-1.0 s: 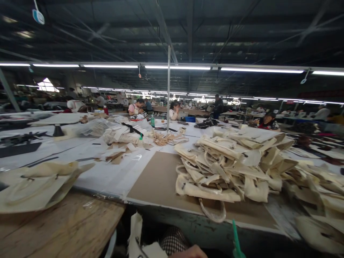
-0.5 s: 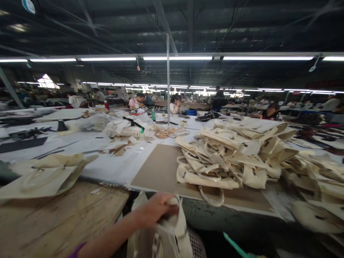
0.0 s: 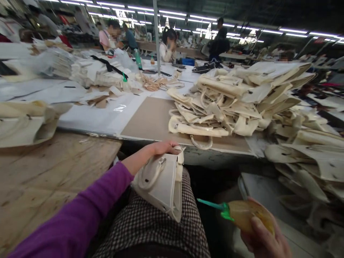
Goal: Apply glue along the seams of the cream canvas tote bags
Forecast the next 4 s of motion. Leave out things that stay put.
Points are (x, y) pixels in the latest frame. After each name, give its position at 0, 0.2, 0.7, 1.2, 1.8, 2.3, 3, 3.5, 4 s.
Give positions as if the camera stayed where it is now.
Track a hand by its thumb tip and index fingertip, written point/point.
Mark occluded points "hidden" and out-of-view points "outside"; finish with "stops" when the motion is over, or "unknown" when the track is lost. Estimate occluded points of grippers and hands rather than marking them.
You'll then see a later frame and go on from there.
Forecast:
cream canvas tote bag: (161, 183) (167, 185) (168, 189) stops
amber glue bottle with green nozzle: (245, 216) (235, 212) (225, 195) (223, 202) (225, 213) (225, 204) (222, 203) (224, 218) (224, 234)
left hand: (183, 156)/(178, 156) (187, 158)/(183, 158) (192, 162)/(188, 163) (193, 166)/(189, 166) stops
right hand: (251, 215)/(248, 202) (240, 209)/(240, 199) (227, 198)/(232, 185) (224, 206)/(226, 188) (226, 217)/(228, 196) (226, 210)/(231, 191) (222, 206)/(227, 189) (224, 222)/(226, 202) (225, 233)/(229, 216)

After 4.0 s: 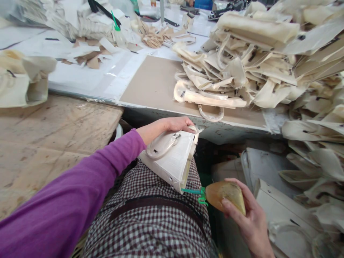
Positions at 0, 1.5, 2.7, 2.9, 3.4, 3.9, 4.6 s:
cream canvas tote bag: (171, 158) (160, 145) (159, 149) (159, 149) (157, 153) stops
amber glue bottle with green nozzle: (222, 196) (224, 164) (222, 175) (223, 170) (222, 180) (221, 190) (222, 187)
left hand: (196, 135)/(192, 137) (169, 144)/(168, 148) (168, 154)/(172, 159) (168, 155)/(173, 160) (165, 161)/(170, 164) (167, 168)/(170, 167) (170, 168)/(171, 167)
right hand: (224, 196)/(229, 182) (225, 162)/(232, 159) (223, 172)/(228, 168) (223, 169)/(230, 165) (224, 178)/(227, 175) (223, 188)/(224, 182) (224, 185)/(229, 181)

